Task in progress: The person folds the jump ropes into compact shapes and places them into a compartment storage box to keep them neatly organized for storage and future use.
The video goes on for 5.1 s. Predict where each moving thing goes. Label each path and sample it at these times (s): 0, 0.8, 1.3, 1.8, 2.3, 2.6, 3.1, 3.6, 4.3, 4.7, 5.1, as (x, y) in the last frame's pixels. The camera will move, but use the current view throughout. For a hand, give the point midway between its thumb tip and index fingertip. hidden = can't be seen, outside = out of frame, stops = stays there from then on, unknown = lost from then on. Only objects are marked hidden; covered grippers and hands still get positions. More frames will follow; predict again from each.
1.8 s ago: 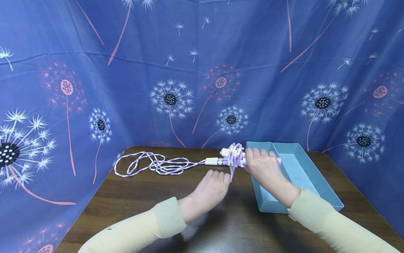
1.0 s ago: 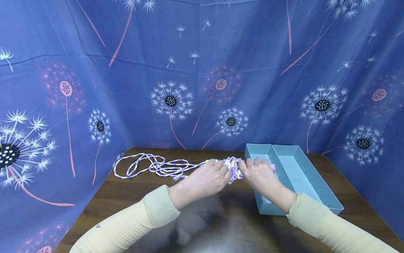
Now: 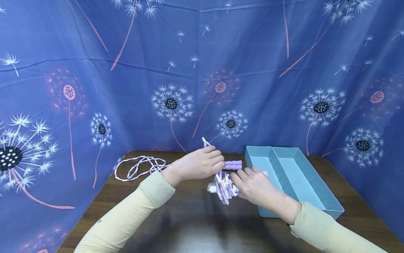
purple and white beaded jump rope: (228, 187) (228, 183) (230, 173) (232, 164) (232, 162) (234, 161) (238, 159) (238, 160) (237, 161) stops
left hand: (223, 166) (229, 166) (230, 169) (233, 173) (232, 174) (232, 176) (236, 173) (236, 174) (235, 171) (235, 174) (234, 174)
right hand: (239, 185) (239, 178) (242, 171) (242, 169) (244, 169) (247, 169) (250, 169) (249, 171) (249, 172) (249, 175) (249, 176)

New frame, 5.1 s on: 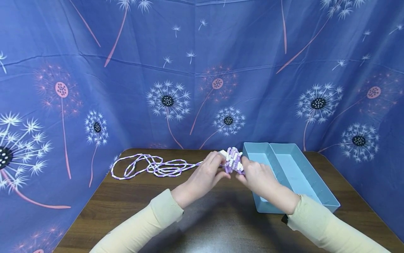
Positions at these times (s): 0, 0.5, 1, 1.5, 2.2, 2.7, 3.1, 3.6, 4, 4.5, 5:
left hand: (232, 172) (229, 167) (229, 164) (227, 166) (230, 168) (224, 165) (230, 166) (229, 165) (230, 166) (227, 167) (228, 175)

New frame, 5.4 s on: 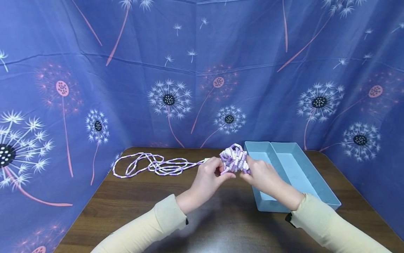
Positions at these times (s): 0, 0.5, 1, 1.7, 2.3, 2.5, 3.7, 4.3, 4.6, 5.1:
purple and white beaded jump rope: (236, 160) (235, 162) (236, 161) (239, 158) (254, 150) (261, 147) (291, 150) (294, 159) (294, 158) (296, 166)
left hand: (232, 176) (229, 178) (231, 177) (233, 171) (239, 174) (244, 177) (265, 198) (268, 201) stops
right hand: (248, 170) (249, 172) (249, 171) (254, 169) (270, 161) (276, 159) (304, 162) (307, 170) (307, 170) (308, 176)

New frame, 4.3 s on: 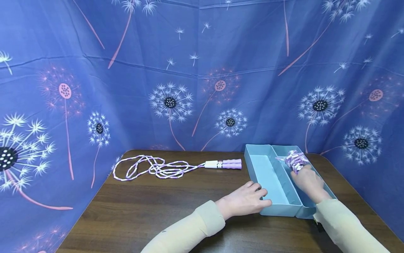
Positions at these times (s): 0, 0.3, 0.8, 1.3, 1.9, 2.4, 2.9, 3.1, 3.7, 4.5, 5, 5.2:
purple and white beaded jump rope: (297, 162) (297, 161) (298, 169) (297, 171) (296, 172) (304, 176) stops
left hand: (270, 205) (269, 205) (270, 206) (270, 206) (267, 206) (253, 189) (232, 169) (229, 166) (220, 164) (218, 169) stops
right hand: (308, 173) (308, 173) (310, 179) (307, 180) (306, 179) (301, 171) (279, 165) (271, 163) (252, 166) (236, 170) stops

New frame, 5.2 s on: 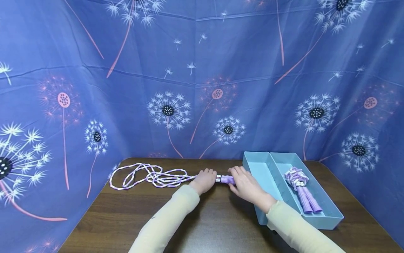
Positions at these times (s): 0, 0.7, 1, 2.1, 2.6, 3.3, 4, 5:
purple and white beaded jump rope: (178, 179) (179, 179) (181, 180) (181, 184) (181, 184) (182, 184) (182, 185) (207, 178)
left hand: (216, 178) (217, 178) (220, 179) (220, 182) (222, 182) (222, 185) (223, 185) (210, 187)
right hand: (233, 179) (233, 179) (233, 180) (235, 184) (237, 184) (234, 186) (235, 188) (245, 173)

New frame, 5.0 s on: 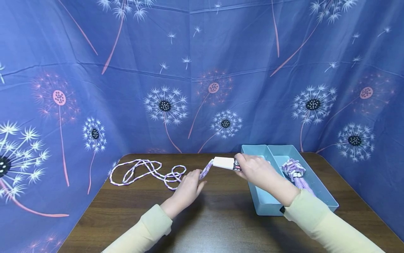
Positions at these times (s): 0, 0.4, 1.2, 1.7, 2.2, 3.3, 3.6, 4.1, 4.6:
purple and white beaded jump rope: (205, 171) (207, 169) (218, 168) (222, 163) (223, 165) (228, 170) (229, 176) (224, 179) (221, 176)
left hand: (208, 180) (205, 185) (214, 187) (223, 179) (232, 182) (226, 190) (223, 179) (221, 174) (219, 174)
right hand: (242, 166) (246, 160) (243, 164) (238, 172) (238, 173) (243, 172) (241, 176) (239, 181) (236, 178)

